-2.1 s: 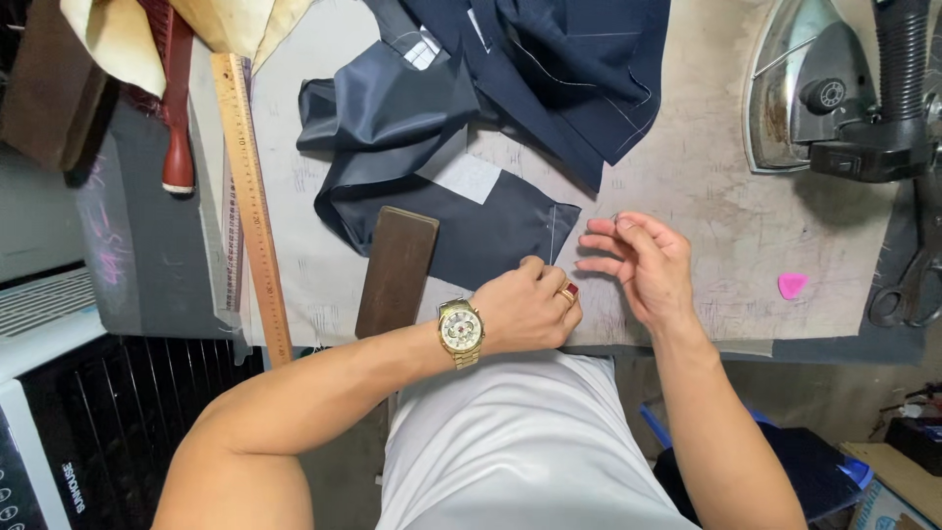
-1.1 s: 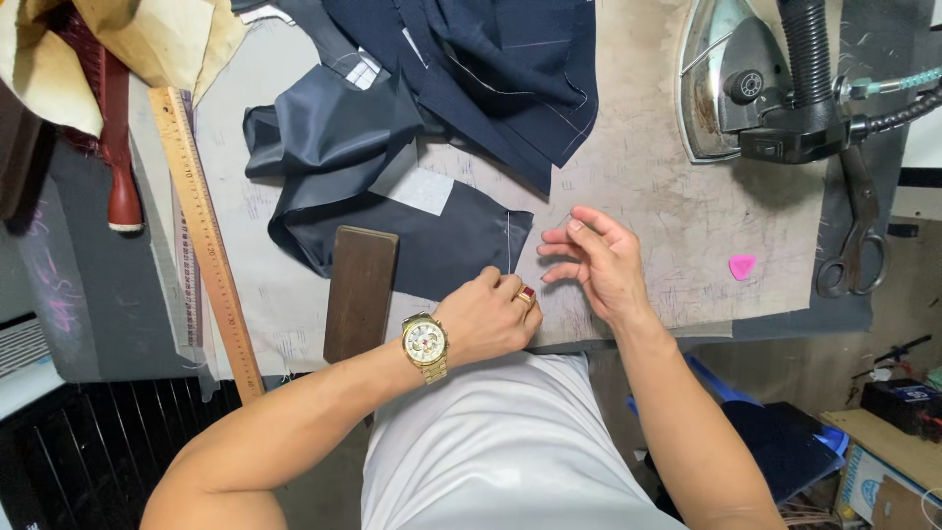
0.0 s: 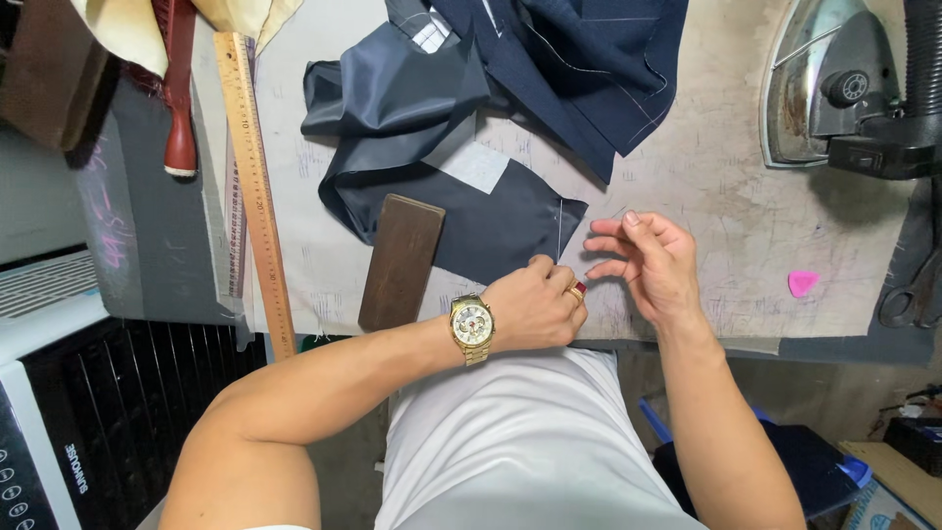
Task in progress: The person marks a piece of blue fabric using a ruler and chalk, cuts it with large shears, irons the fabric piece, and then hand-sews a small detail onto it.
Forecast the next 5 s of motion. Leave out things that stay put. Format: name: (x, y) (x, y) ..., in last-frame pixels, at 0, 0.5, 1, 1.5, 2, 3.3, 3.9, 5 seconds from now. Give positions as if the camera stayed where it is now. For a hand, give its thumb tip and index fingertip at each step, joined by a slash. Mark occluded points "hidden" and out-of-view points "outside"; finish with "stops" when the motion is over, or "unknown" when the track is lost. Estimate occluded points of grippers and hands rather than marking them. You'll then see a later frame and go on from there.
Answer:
dark blue-grey lining fabric: (405, 159) (418, 156) (424, 155) (415, 150) (415, 145) (410, 149) stops
sewing needle with white thread: hidden hidden hidden (549, 222) (517, 221) (565, 205) (566, 210) (530, 175)
left hand: (568, 309)/(569, 303) (553, 273)/(558, 268) (548, 268)/(566, 264) (539, 231)/(548, 218) (504, 215)/(507, 210) (561, 211)/(564, 209) (555, 219)/(563, 214) (520, 153)/(528, 161)
right hand: (629, 216)/(620, 230) (627, 219)/(620, 225) (623, 221)/(627, 219) (599, 208)/(607, 193) (576, 212)/(588, 185) (573, 204)/(586, 185) (576, 197)/(588, 184) (567, 205)/(579, 182)

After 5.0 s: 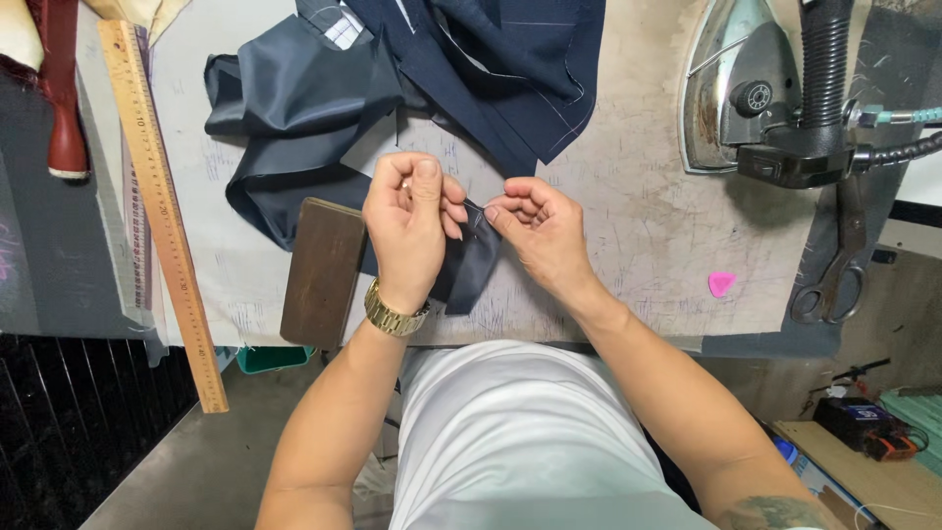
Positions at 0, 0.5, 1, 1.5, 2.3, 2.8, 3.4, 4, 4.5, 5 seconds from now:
sewing needle with white thread: (439, 184) (417, 180) (453, 210) (486, 221) (489, 219) (488, 220) (486, 209) (417, 188) (417, 182) (437, 213)
left hand: (425, 162)/(437, 169) (388, 157)/(398, 154) (444, 203)/(448, 188) (477, 229)/(484, 227) (480, 226)/(487, 223) (477, 225)/(485, 222) (481, 194)/(483, 210) (381, 166)/(394, 164) (377, 163)/(388, 159) (408, 190)/(414, 190)
right hand: (490, 211)/(503, 187) (491, 210)/(504, 187) (492, 214)/(506, 185) (498, 213)/(512, 185) (501, 208)/(515, 186) (499, 210)/(511, 190) (487, 223)/(503, 195) (497, 213)/(509, 187) (501, 208)/(514, 184) (745, 212)/(752, 214)

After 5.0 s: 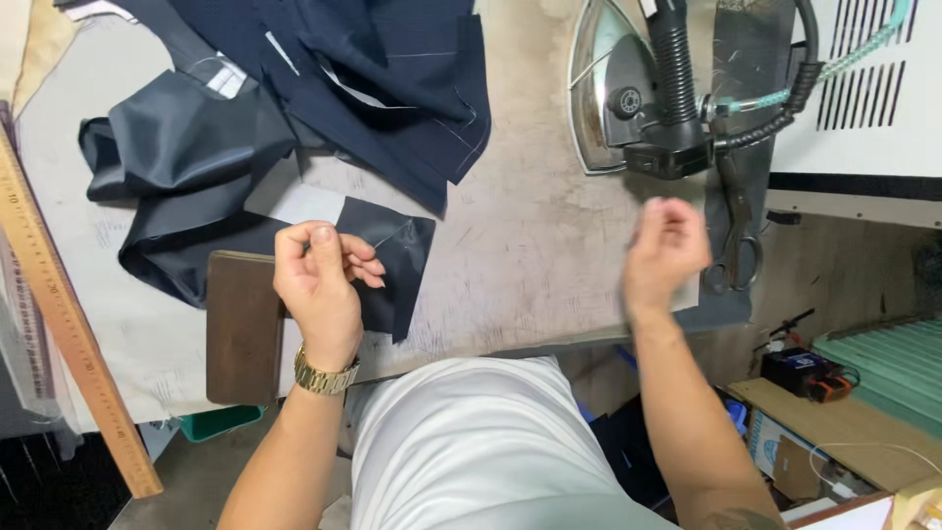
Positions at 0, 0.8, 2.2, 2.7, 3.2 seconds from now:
large tailor's shears: (736, 221) (603, 248) (715, 240) hidden hidden
sewing needle with white thread: (353, 247) (360, 275) (341, 298) outside hidden
left hand: (318, 230)/(326, 229) (349, 263)/(358, 268) (307, 293)/(301, 275) outside outside
right hand: (646, 203)/(652, 204) (612, 250)/(601, 263) (751, 146)/(751, 152) unknown

